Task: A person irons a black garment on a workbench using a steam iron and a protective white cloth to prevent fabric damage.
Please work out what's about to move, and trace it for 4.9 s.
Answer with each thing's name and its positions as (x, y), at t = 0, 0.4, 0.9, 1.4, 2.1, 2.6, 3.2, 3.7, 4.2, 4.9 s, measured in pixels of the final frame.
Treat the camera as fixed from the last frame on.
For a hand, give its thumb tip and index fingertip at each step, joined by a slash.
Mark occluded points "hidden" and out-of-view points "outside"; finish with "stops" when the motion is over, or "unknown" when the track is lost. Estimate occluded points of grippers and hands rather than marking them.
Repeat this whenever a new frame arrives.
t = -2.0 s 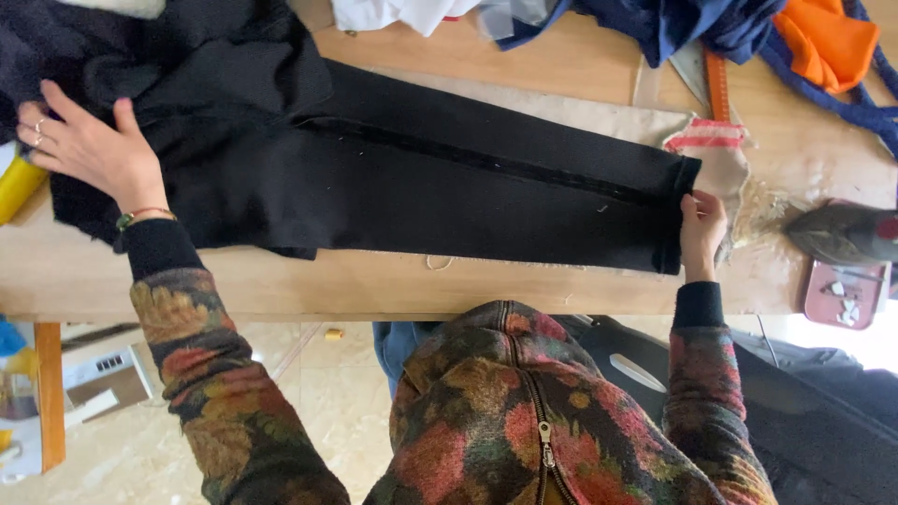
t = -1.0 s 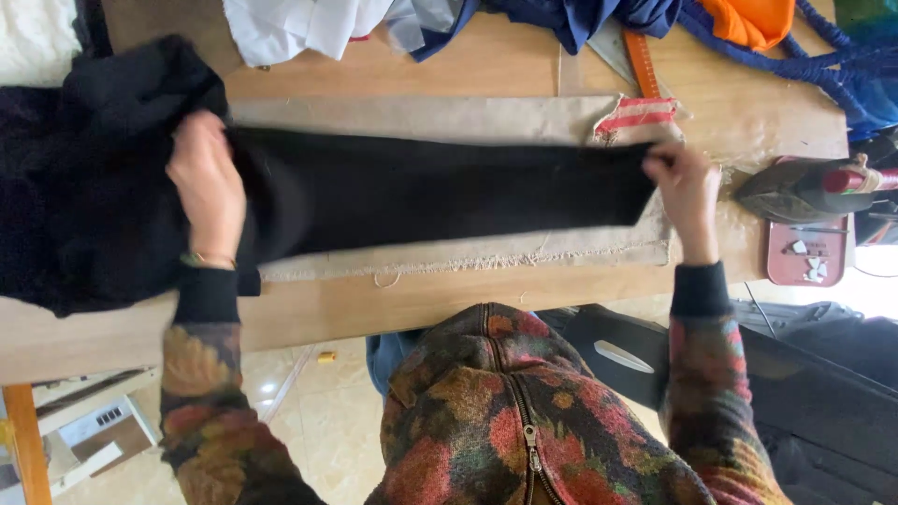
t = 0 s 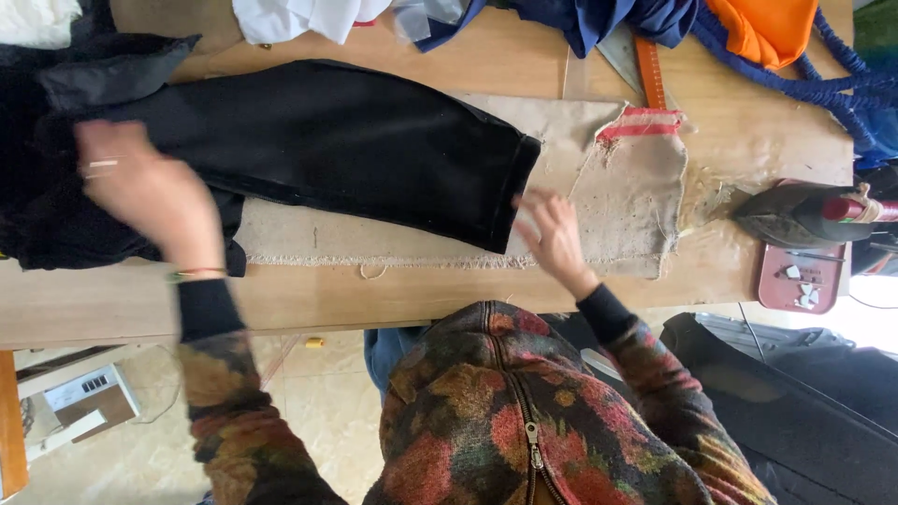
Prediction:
black garment: (246, 147) (246, 124) stops
white pressing cloth: (306, 17) (306, 17) (306, 17) outside (456, 97) (491, 179) (497, 192) stops
steam iron with red handle: (814, 215) (814, 215) (814, 215) (814, 215) (814, 215) (814, 215) (814, 215) (814, 215) (809, 214) (750, 234)
left hand: (165, 168)/(147, 128) (532, 227)/(527, 177) (515, 186)/(510, 160) outside (506, 96)/(506, 79) (550, 275)/(550, 260) (529, 208)/(524, 163) (534, 195)/(527, 154) (538, 188)/(525, 142) (536, 196)/(520, 146)
right hand: (512, 223)/(514, 202) (520, 191)/(515, 146) (521, 193)/(514, 147) (527, 187)/(526, 140) (516, 110)/(525, 96) (602, 146)/(604, 153) (515, 197)/(518, 150) (773, 221)/(853, 184) (822, 223)/(863, 182) (781, 212)/(780, 200)

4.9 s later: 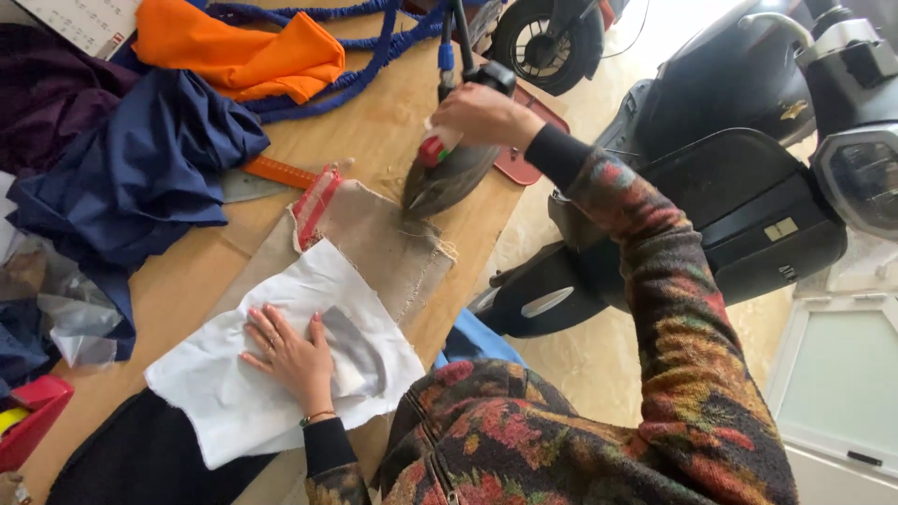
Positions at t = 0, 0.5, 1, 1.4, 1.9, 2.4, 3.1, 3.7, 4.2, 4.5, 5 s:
steam iron with red handle: (456, 157) (335, 284) (269, 339) (270, 337) (305, 346) (273, 344) (272, 340) (297, 353) (287, 335) (285, 333) (305, 341)
left hand: (316, 317)/(263, 308) (380, 384)/(330, 370) (381, 386)/(340, 372) (376, 390)/(347, 374) (358, 397)/(351, 385) (357, 384)/(354, 379) (332, 401)/(329, 395) (324, 418)/(318, 410) (329, 402)/(325, 398) (338, 392)/(336, 388) (216, 423)/(195, 430)
right hand: (448, 129)/(437, 124) (327, 293)/(299, 256) (241, 361)/(231, 313) (241, 361)/(253, 320) (289, 368)/(305, 325) (254, 368)/(256, 320) (237, 359)/(259, 316) (282, 380)/(304, 334) (274, 353)/(290, 309) (266, 355)/(289, 313) (304, 368)/(311, 323)

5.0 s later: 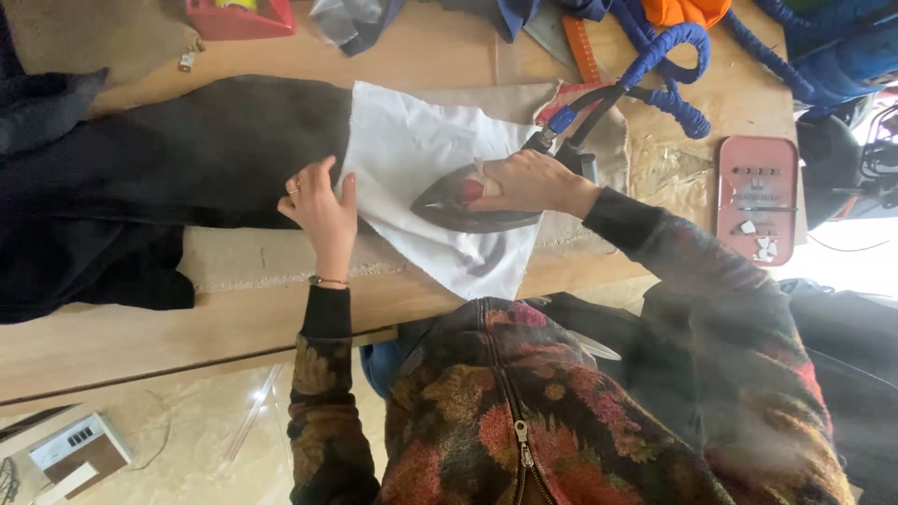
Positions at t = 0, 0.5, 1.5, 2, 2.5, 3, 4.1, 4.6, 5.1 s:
black garment: (182, 171) (182, 171) (182, 171) (182, 171) (182, 171) (198, 164) (133, 184) (96, 192) (157, 198)
white pressing cloth: (442, 182) (442, 182) (560, 215) (620, 85) (589, 109) stops
steam iron with red handle: (491, 196) (655, 179) (761, 170) stops
left hand: (353, 176)/(337, 164) (358, 181)/(339, 163) (597, 282)/(595, 277) (430, 190)/(428, 170) (451, 211)/(447, 172) (465, 227)/(467, 169) (266, 181)/(263, 177) (282, 229)/(284, 227) (473, 251)/(464, 228)
right hand: (470, 213)/(502, 189) (664, 183)/(664, 155) (576, 221)/(563, 207) (602, 109)/(623, 87) (470, 200)/(468, 190) (474, 200)/(477, 187) (374, 197)/(382, 147) unknown

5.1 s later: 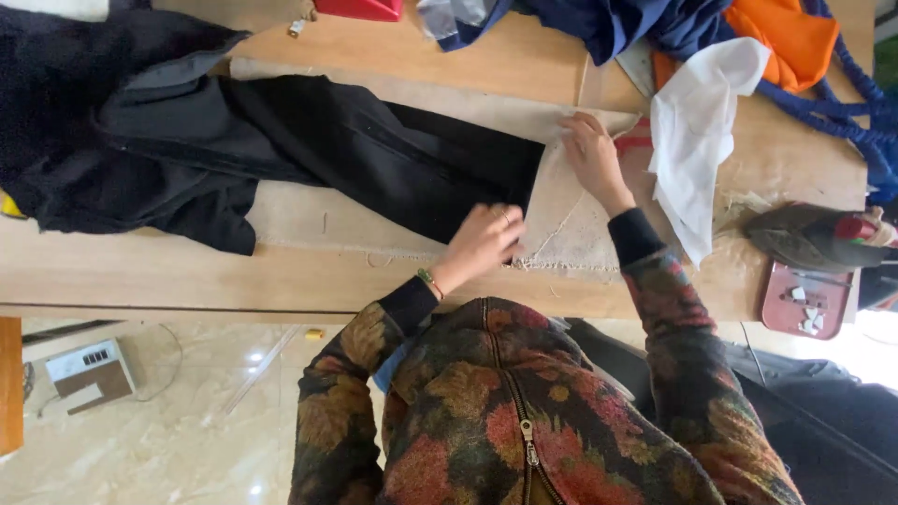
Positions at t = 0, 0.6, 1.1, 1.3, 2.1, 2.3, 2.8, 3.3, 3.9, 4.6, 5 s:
white pressing cloth: (695, 133) (695, 133) (701, 127) (710, 119) (590, 235) (563, 210) (555, 205) stops
steam iron with red handle: (825, 236) (825, 236) (825, 236) (825, 236) (825, 236) (825, 236) (825, 236) (776, 236) (559, 186) stops
left hand: (524, 253)/(522, 229) (492, 227)/(475, 181) (532, 233)/(527, 191) (540, 231)/(534, 189) (530, 207)/(514, 216) (495, 178)/(486, 173) (552, 210)/(544, 161) (520, 244)/(504, 201) (495, 266)/(481, 228) (496, 260)/(487, 222) (498, 256)/(491, 220)
right hand: (563, 138)/(557, 119) (547, 199)/(564, 162) (660, 175)/(666, 174) (698, 174)/(700, 170) (648, 131)/(646, 131) (631, 105)/(637, 89) (831, 264)/(882, 204) (768, 224)/(800, 193) (539, 172)/(567, 148) (541, 177)/(572, 155) (543, 175)/(570, 156)

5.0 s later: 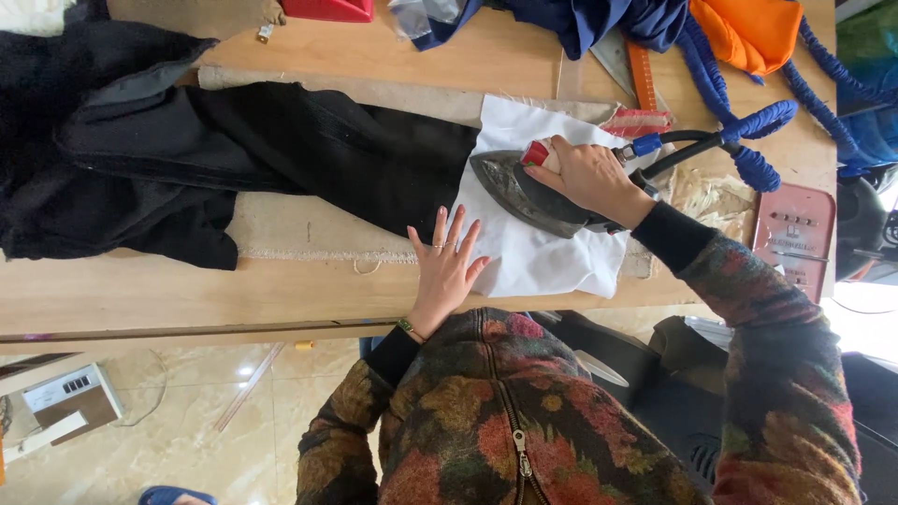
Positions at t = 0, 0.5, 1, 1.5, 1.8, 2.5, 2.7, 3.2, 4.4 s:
black garment: (232, 151) (232, 151) (232, 151) (232, 151) (232, 151) (232, 151) (232, 151) (232, 151) (205, 147)
white pressing cloth: (540, 203) (540, 203) (540, 203) (540, 203) (540, 203) (558, 207) (601, 212) (584, 273) (648, 59)
steam iron with red handle: (547, 187) (545, 219) (548, 186) (555, 233) (630, 239) (802, 211) stops
left hand: (489, 256)/(480, 221) (489, 247)/(477, 214) (491, 250)/(480, 220) (483, 229)/(465, 203) (490, 229)/(470, 199) (520, 229)/(528, 215) (607, 295)/(624, 281) (516, 264)/(530, 224) (358, 168)/(364, 164)
right hand: (529, 174)/(555, 152) (527, 222)/(553, 196) (529, 179)/(556, 156) (541, 246)/(561, 215) (622, 252)/(629, 211) (806, 208)/(835, 193) (709, 224)/(732, 168) (612, 205)/(610, 177) (519, 158)/(521, 137)

